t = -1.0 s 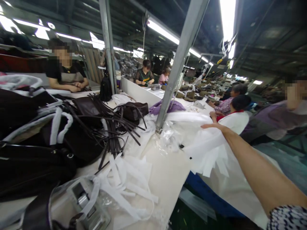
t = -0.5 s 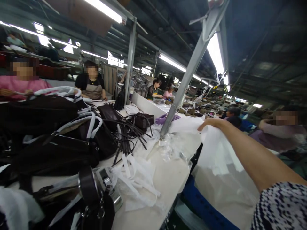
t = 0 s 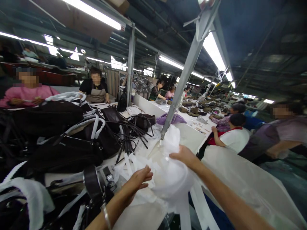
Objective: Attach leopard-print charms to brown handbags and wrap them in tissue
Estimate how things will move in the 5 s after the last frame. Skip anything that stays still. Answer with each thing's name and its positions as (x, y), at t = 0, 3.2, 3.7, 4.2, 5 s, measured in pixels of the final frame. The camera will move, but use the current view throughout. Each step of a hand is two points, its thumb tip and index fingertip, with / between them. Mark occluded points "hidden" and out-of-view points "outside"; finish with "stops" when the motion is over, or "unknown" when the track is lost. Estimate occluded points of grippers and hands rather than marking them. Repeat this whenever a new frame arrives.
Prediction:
bundle of white tissue strips: (175, 176) (10, 151) (15, 151) outside outside
left hand: (147, 166)/(152, 171) outside outside outside outside

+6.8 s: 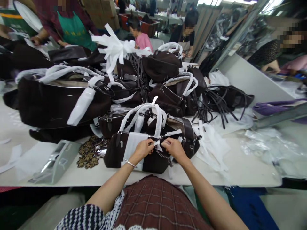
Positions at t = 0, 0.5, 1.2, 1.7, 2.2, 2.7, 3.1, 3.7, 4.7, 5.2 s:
leopard-print charm with chain: (159, 151) (157, 150) (157, 150) (156, 151) (156, 151) (155, 155) (150, 152) (151, 152) (152, 149) (156, 147)
small white tissue scrap: (158, 145) (157, 145) (157, 144) (157, 141) (159, 142) (173, 143) (198, 215) hidden hidden hidden
left hand: (154, 146)/(155, 146) (153, 145)/(154, 146) (153, 145)/(154, 144) (154, 143)/(153, 147) (158, 145)/(155, 146) (157, 151)/(153, 151) (154, 147)/(153, 149) (152, 148)/(153, 147) (152, 138)/(150, 144) (159, 149)/(153, 157)
right hand: (162, 144)/(162, 144) (162, 145)/(156, 140) (157, 145)/(155, 147) (159, 141)/(157, 141) (159, 141)/(159, 143) (174, 143)/(173, 143) outside/(198, 219) (193, 198)/(191, 198) (154, 146)/(154, 148) (158, 145)/(158, 147)

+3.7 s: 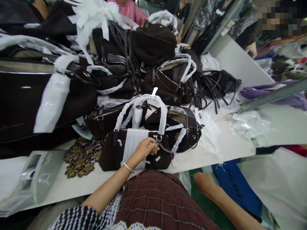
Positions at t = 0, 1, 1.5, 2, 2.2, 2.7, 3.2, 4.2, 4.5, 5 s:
leopard-print charm with chain: (155, 149) (157, 145) (159, 142) (159, 143) (160, 144) (164, 148) (165, 146) (164, 146) stops
left hand: (156, 144)/(156, 142) (157, 134)/(155, 141) (166, 146)/(160, 154) (153, 142)/(156, 138) (158, 139)/(162, 134) (162, 145)/(161, 133) (163, 135)/(161, 135) stops
right hand: (197, 182)/(195, 182) (160, 142)/(158, 143) (160, 138)/(159, 140) (162, 138)/(162, 141) (163, 140)/(162, 142) (166, 137)/(165, 140) (166, 136)/(165, 138) (166, 137)/(164, 139) (166, 138)/(164, 138) (163, 138)/(163, 139)

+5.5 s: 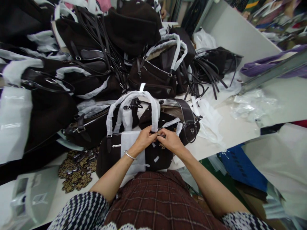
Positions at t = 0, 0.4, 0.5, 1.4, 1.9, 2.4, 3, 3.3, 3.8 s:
leopard-print charm with chain: (162, 142) (162, 142) (163, 142) (155, 144) (164, 140) (163, 141) (164, 142) (165, 146) (162, 146)

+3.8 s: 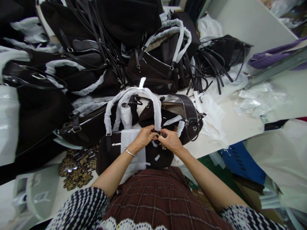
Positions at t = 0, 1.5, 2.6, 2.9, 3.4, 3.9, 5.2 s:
brown handbag with tissue band and wrapped handles: (134, 150) (134, 150) outside outside outside (117, 177) (113, 154)
leopard-print charm with chain: (163, 144) (168, 148) (220, 177) (213, 167) (199, 174) (167, 161) (142, 137)
left hand: (157, 134)/(158, 133) (149, 128)/(146, 123) unknown
right hand: (160, 135)/(156, 131) (172, 141)/(172, 143) (216, 165)/(211, 164) (210, 155)/(203, 152) (189, 170)/(185, 166) (154, 152)/(156, 150) (140, 122)/(142, 124)

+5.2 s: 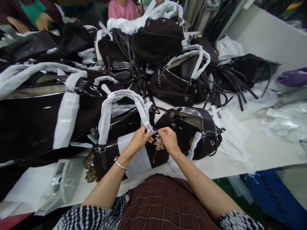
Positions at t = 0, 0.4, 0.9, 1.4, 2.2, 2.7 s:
leopard-print charm with chain: (159, 144) (157, 143) (154, 145) (152, 149) (153, 146) (154, 145)
left hand: (154, 133)/(153, 131) (151, 132)/(151, 132) (151, 134)/(150, 133) (151, 143)/(148, 139) (148, 145)/(150, 149) (141, 135)/(138, 139)
right hand: (159, 130)/(160, 132) (156, 130)/(157, 132) (151, 132)/(154, 135) (154, 141)/(154, 136) (151, 142)/(155, 137) (154, 138)/(157, 140)

